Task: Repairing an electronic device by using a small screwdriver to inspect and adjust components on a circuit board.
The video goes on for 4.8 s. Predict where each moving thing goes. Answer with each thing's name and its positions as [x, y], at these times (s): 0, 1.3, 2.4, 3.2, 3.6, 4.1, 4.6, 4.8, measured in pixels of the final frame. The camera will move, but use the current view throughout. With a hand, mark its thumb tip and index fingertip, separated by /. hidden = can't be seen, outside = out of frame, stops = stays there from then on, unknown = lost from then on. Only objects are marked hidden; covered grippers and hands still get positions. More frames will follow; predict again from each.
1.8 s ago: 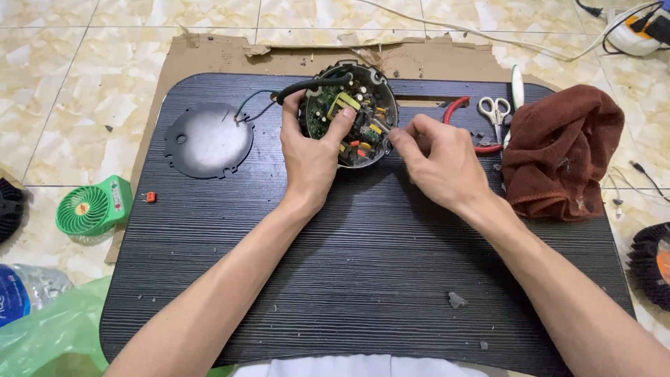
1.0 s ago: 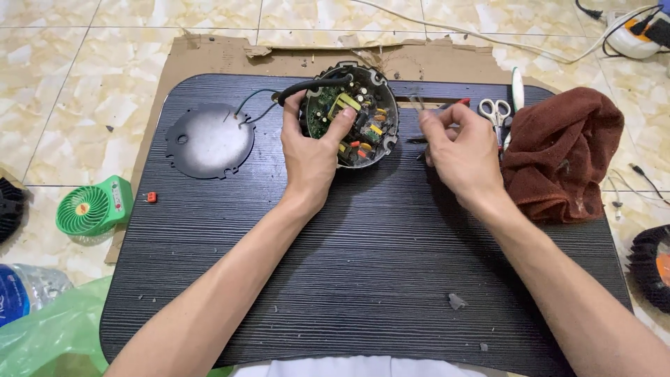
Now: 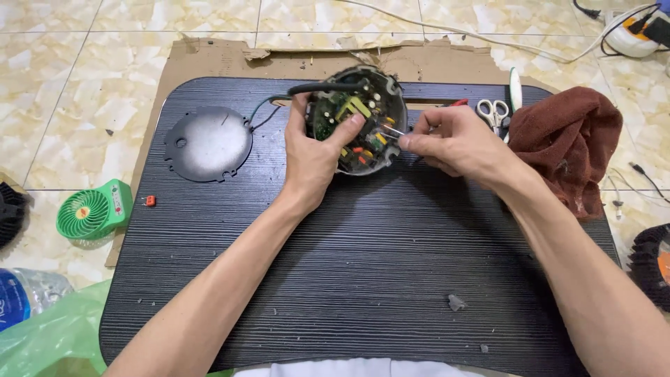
metal tweezers: [403, 136] [406, 139] [409, 148] [380, 138] [404, 145] [407, 144] [399, 136] [389, 136]
left hand: [369, 121]/[330, 82] [356, 119]/[310, 81] [368, 122]/[326, 80] [367, 121]/[320, 87] [367, 118]/[328, 78] [362, 118]/[326, 75] stops
right hand: [402, 142]/[415, 148] [408, 141]/[411, 147] [402, 137]/[403, 148] [382, 131]/[383, 147] [398, 130]/[399, 140] [402, 136]/[406, 144] [390, 128]/[407, 138] [382, 128]/[396, 139]

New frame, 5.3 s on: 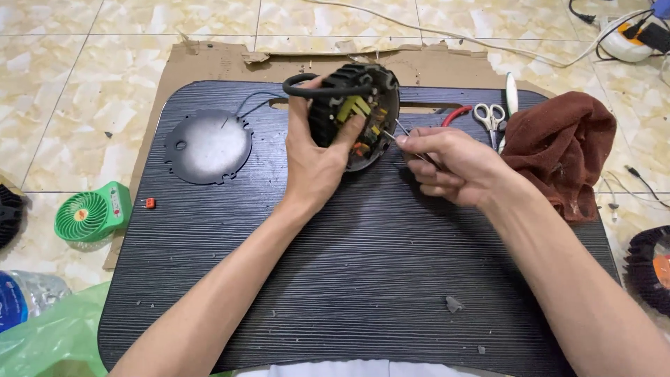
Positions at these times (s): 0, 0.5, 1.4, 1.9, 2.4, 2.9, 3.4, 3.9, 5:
metal tweezers: [411, 145] [409, 145] [407, 142] [402, 136] [402, 137] [402, 134] [412, 128] [434, 142] [401, 146]
left hand: [368, 119]/[331, 78] [355, 115]/[312, 75] [360, 115]/[326, 83] [353, 117]/[319, 87] [353, 114]/[320, 88] [357, 114]/[321, 88] [355, 113]/[315, 92] [356, 117]/[317, 91] [363, 120]/[318, 87]
right hand: [403, 138]/[418, 145] [398, 138]/[410, 144] [393, 140]/[405, 145] [386, 139]/[404, 146] [393, 145]/[408, 145] [390, 139]/[405, 141] [401, 126]/[410, 135] [421, 120]/[412, 110] [396, 141]/[401, 152]

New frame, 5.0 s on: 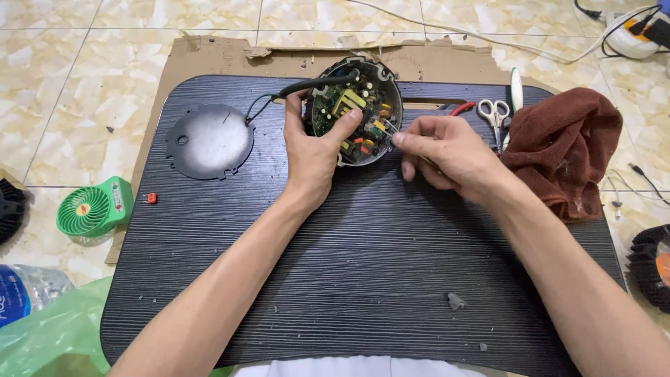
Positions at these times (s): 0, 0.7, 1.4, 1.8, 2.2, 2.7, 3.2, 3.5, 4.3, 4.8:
round black housing with circuit board and cable: [353, 111] [360, 116] [356, 116] [358, 117] stops
metal tweezers: [405, 141] [409, 138] [398, 134] [404, 131] [417, 140] [405, 134] [402, 127] [406, 129] [407, 131] [412, 121]
left hand: [367, 114]/[321, 81] [365, 122]/[332, 85] [371, 116]/[325, 80] [368, 117]/[327, 86] [372, 117]/[334, 81] [366, 120]/[343, 92] [367, 114]/[335, 86] [371, 113]/[331, 80] [368, 118]/[343, 97] [371, 114]/[331, 85]
right hand: [400, 137]/[404, 147] [406, 142]/[416, 149] [389, 138]/[401, 149] [400, 132]/[413, 144] [407, 138]/[425, 148] [404, 140]/[418, 146] [399, 134]/[416, 144] [412, 140]/[426, 146] [406, 137]/[422, 137] [416, 130]/[421, 138]

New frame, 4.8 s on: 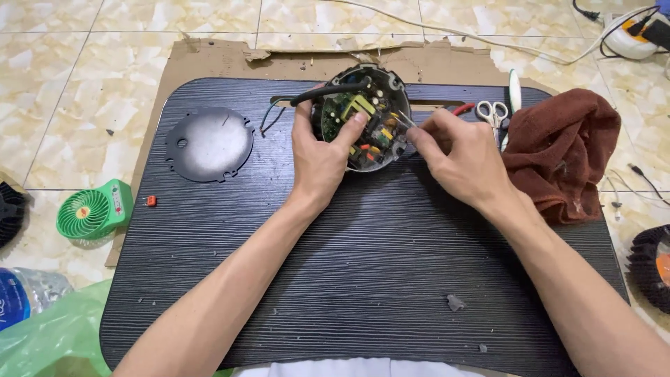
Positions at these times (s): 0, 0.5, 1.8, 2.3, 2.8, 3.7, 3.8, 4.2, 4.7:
round black housing with circuit board and cable: [361, 118] [351, 114] [348, 111] [349, 110] [347, 111] [347, 110] [347, 111] [350, 112] [359, 114]
metal tweezers: [409, 125] [382, 129] [382, 125] [386, 116] [419, 119] [378, 132] [379, 129] [393, 146] [408, 143]
left hand: [369, 118]/[329, 89] [364, 114]/[321, 79] [358, 114]/[315, 80] [356, 115]/[313, 89] [352, 109]/[309, 84] [354, 111]/[308, 82] [353, 112]/[309, 84] [360, 114]/[317, 81] [370, 115]/[331, 72]
right hand: [414, 133]/[419, 142] [387, 130]/[394, 154] [378, 128]/[385, 148] [380, 121]/[379, 141] [416, 122]/[409, 112] [376, 138]/[375, 138] [379, 136]/[378, 137] [382, 137]/[381, 140] [394, 137]/[397, 143]

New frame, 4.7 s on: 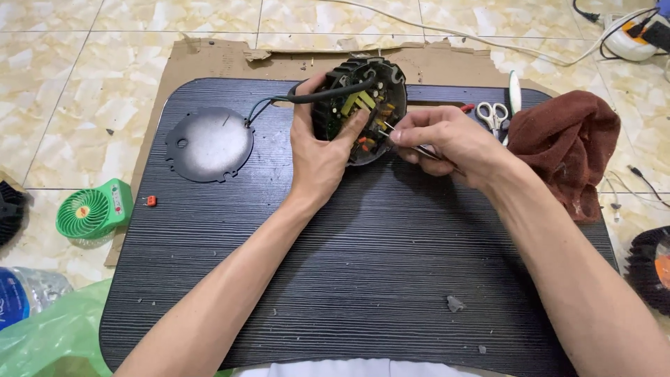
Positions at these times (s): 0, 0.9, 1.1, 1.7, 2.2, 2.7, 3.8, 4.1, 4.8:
round black housing with circuit board and cable: [359, 112] [359, 113] [357, 111] [348, 106] [344, 106] [354, 107] [359, 111] stops
metal tweezers: [408, 141] [399, 141] [390, 133] [376, 126] [391, 117] [404, 142] [407, 138] [406, 137] [392, 127]
left hand: [369, 114]/[330, 70] [371, 117]/[330, 74] [369, 114]/[327, 77] [358, 107]/[314, 80] [354, 107]/[304, 83] [358, 109]/[323, 77] [364, 113]/[330, 77] stops
right hand: [394, 135]/[397, 141] [389, 141]/[390, 143] [384, 136]/[385, 137] [373, 134]/[375, 136] [390, 116]/[389, 124] [388, 131]/[391, 137] [395, 138]/[397, 141] [396, 136]/[397, 140] [387, 137]/[395, 142]

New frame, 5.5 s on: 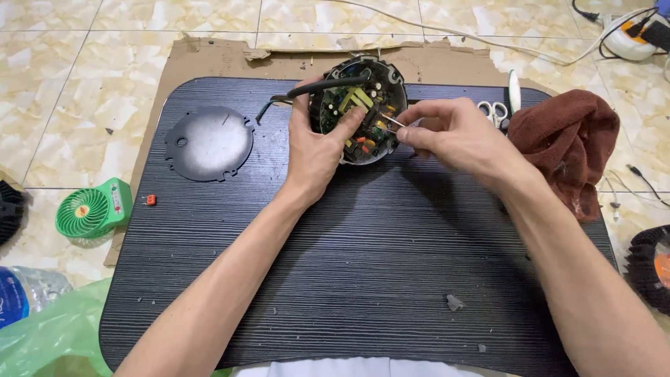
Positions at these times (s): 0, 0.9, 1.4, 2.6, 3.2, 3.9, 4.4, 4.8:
round black housing with circuit board and cable: [358, 111] [353, 108] [353, 111] [348, 110] [361, 76] [323, 85] [349, 115] [353, 120]
metal tweezers: [400, 125] [398, 122] [396, 123] [405, 118] [389, 124] [420, 133] [413, 127] [407, 125]
left hand: [361, 113]/[327, 77] [353, 111]/[329, 95] [368, 109]/[317, 82] [359, 111]/[316, 81] [361, 98]/[358, 41] [316, 86]/[293, 62] [346, 105]/[324, 80] [355, 122]/[333, 85]
right hand: [405, 135]/[393, 130] [394, 133]/[394, 125] [402, 134]/[386, 118] [400, 120]/[389, 102] [390, 135]/[388, 116] [418, 141]/[421, 121] [418, 131]/[410, 122] [412, 134]/[413, 131]

